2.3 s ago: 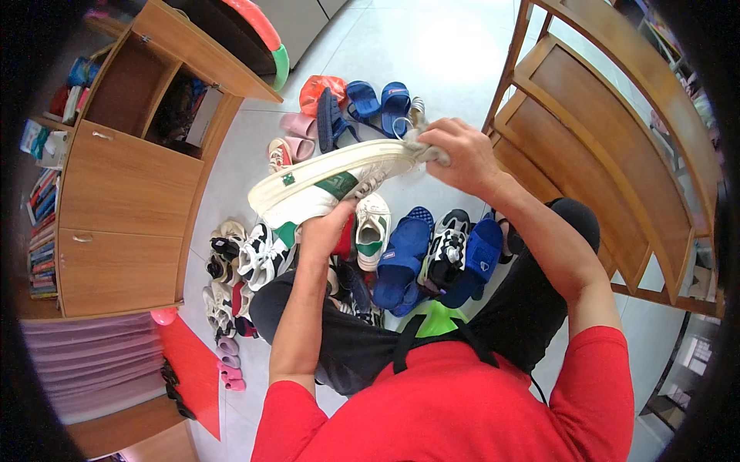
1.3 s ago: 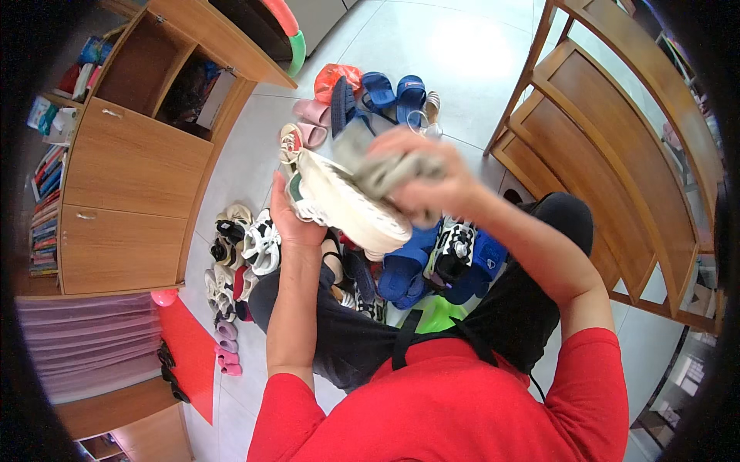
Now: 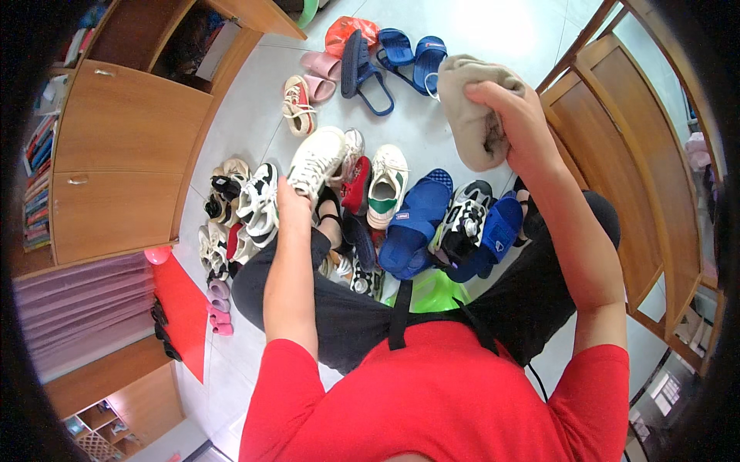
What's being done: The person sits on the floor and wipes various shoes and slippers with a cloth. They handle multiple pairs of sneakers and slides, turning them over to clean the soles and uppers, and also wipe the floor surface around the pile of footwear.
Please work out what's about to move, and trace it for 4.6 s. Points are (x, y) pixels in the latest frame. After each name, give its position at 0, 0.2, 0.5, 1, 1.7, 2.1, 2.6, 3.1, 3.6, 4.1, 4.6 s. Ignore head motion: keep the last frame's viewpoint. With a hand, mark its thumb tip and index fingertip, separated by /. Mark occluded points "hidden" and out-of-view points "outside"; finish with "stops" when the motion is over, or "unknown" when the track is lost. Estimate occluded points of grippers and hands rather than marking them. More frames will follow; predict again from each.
grey-beige cloth: (474, 110) (481, 113) (485, 130) (502, 141) (425, 119) (478, 69) (469, 54) (470, 58) (443, 100) (438, 121) (474, 84)
white sneaker with green trim: (316, 164) (340, 165) (347, 165) stops
red canvas sneaker: (298, 105) (298, 105) (298, 105) (298, 100) (404, 83) (495, 142) (470, 102) (467, 102) (431, 74) (408, 85) (407, 91)
left hand: (284, 172)/(297, 165) (314, 173)/(323, 181) (306, 144)/(295, 141) (316, 137)/(305, 137) (368, 108)/(376, 101) (398, 163)/(403, 137) (370, 141)/(379, 103) (369, 149)/(383, 112) (365, 162)/(381, 112) (355, 116)/(343, 99) (365, 131)/(350, 118)
right hand: (474, 84)/(467, 74) (482, 87)/(477, 77) (492, 111)/(487, 95) (504, 132)/(505, 125) (415, 133)/(416, 99) (478, 53)/(479, 48) (479, 36)/(490, 32) (473, 44)/(487, 36) (447, 82)/(441, 71) (443, 98)/(437, 88) (445, 106)/(445, 51)

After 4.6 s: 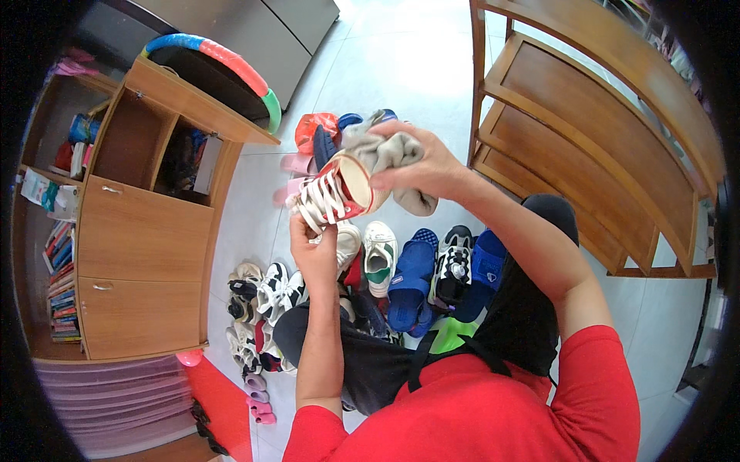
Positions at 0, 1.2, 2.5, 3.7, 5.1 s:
grey-beige cloth: (393, 159) (415, 160) (413, 194) (450, 203) (354, 241)
red canvas sneaker: (335, 192) (303, 207) (290, 230) (303, 259) (303, 259)
dark navy perforated slide: (324, 146) (324, 146) (324, 146) (324, 153) (317, 167)
left hand: (336, 220)/(322, 213) (322, 212)/(315, 197) (274, 245)/(279, 234) (339, 187)/(322, 183) (290, 178)/(336, 161)
right hand: (375, 186)/(365, 142) (411, 175)/(408, 158) (412, 202)/(408, 185) (457, 226)/(444, 202) (369, 253)/(358, 238)

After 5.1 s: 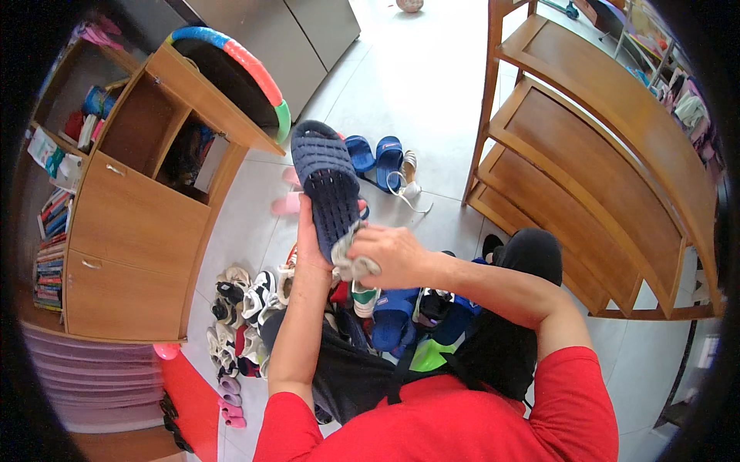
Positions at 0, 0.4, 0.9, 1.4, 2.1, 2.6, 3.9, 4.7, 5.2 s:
grey-beige cloth: (351, 259) (375, 178) (405, 150) (407, 153) (390, 167) (406, 175) (404, 231) (406, 200) (380, 232)
dark navy perforated slide: (327, 185) (357, 203) (361, 211) (358, 185) (311, 222) (326, 220) (362, 230) (359, 270) (359, 270)
left hand: (300, 191)/(345, 181) (330, 204)/(370, 201) (322, 222)/(375, 224) (322, 222)/(343, 221) (349, 215)/(345, 196) (348, 225)/(349, 208) (326, 203)/(347, 208) (370, 243)/(381, 237) (362, 222)/(350, 207)
right hand: (365, 272)/(356, 256) (379, 201)/(377, 181) (391, 161)/(391, 126) (386, 155)/(395, 133) (381, 180)/(387, 164) (394, 169)/(401, 161) (371, 209)/(365, 211) (406, 167)/(396, 171) (377, 201)/(384, 176)

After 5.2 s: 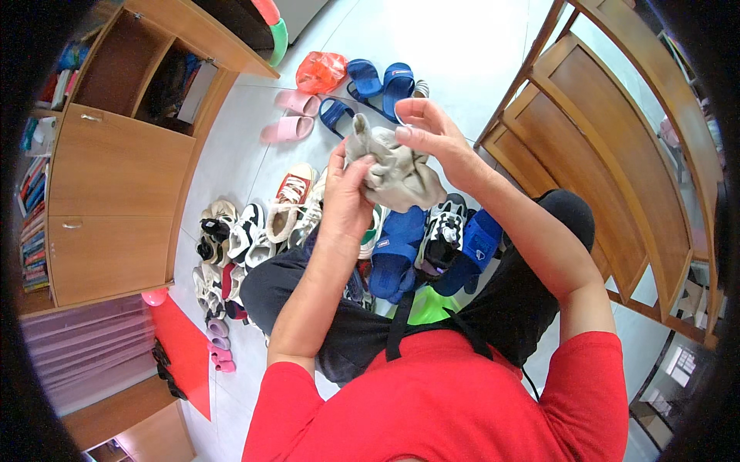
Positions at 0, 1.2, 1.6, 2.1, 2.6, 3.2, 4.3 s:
grey-beige cloth: (391, 169) (482, 171) (451, 160) (397, 136) (374, 125) (411, 121) (375, 117)
blue slide with grey insole: (336, 115) (345, 120) (369, 103) (373, 93) (367, 111) (348, 144) (327, 172)
left hand: (371, 156)/(355, 136) (363, 139)/(358, 144) (362, 138)/(358, 131) (370, 148)/(347, 135) (331, 135)/(358, 129) (302, 174)/(325, 152) (345, 154)/(352, 143)
right hand: (395, 132)/(401, 102) (474, 181)/(485, 155) (444, 144)/(444, 133) (398, 102)/(407, 100) (382, 129)/(397, 110) (405, 99)/(390, 98) (388, 118)/(378, 92)

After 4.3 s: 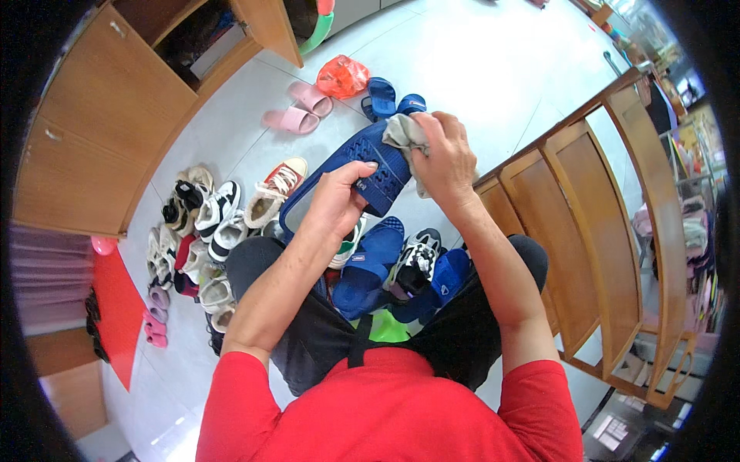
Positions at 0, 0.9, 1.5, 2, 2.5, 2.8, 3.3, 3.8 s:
grey-beige cloth: (406, 139) (437, 122) (463, 117) (421, 120) (369, 185) (366, 155) (332, 260) (394, 235)
blue slide with grey insole: (353, 173) (371, 167) (364, 167) (429, 210) (342, 169) (346, 212) (303, 179) (307, 151)
left hand: (368, 162)/(375, 154) (363, 147)/(391, 143) (401, 169)/(403, 173) (432, 267)/(422, 252) (336, 178)/(347, 159) (329, 191)/(350, 170) (278, 157)/(302, 152) (295, 132)/(303, 135)
right hand: (417, 143)/(418, 117) (438, 123)/(443, 99) (467, 108)/(467, 90) (426, 126)/(428, 101) (386, 192)/(384, 155) (386, 158)/(390, 129) (351, 267)/(344, 241) (415, 245)/(414, 222)

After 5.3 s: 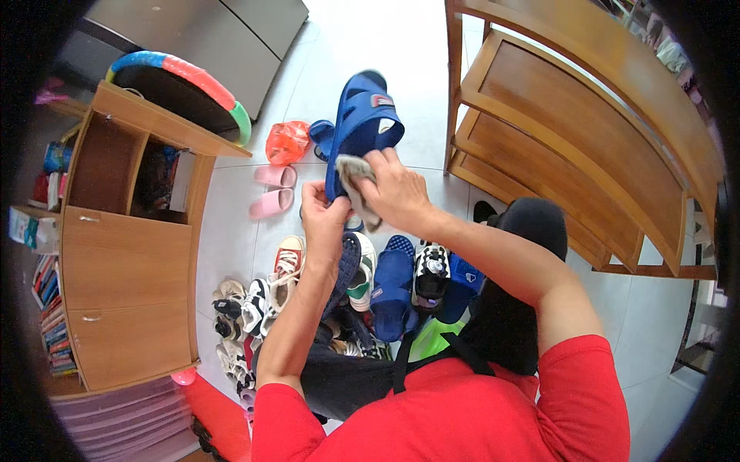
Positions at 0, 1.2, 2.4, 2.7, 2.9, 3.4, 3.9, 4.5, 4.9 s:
grey-beige cloth: (357, 187) (326, 281) (359, 144) (336, 193) (359, 154) (360, 156) (327, 178) (352, 190) (343, 269)
blue slide with red-white logo: (361, 133) (287, 222) (331, 236) (323, 212) (344, 216) (325, 210) (335, 219) (361, 240) (326, 219)
left hand: (345, 192)/(332, 185) (259, 217)/(284, 198) (322, 237)/(316, 205) (355, 223)/(303, 199) (346, 222)/(303, 196) (315, 218)/(298, 198) (329, 219)/(309, 193) (340, 225)/(334, 204) (312, 230)/(309, 211)
right hand: (361, 179)/(368, 162) (330, 266)/(329, 254) (353, 122)/(350, 113) (329, 202)/(323, 154) (347, 156)/(344, 132) (345, 151)/(362, 116) (334, 188)/(327, 163) (354, 192)/(350, 171) (363, 265)/(336, 255)

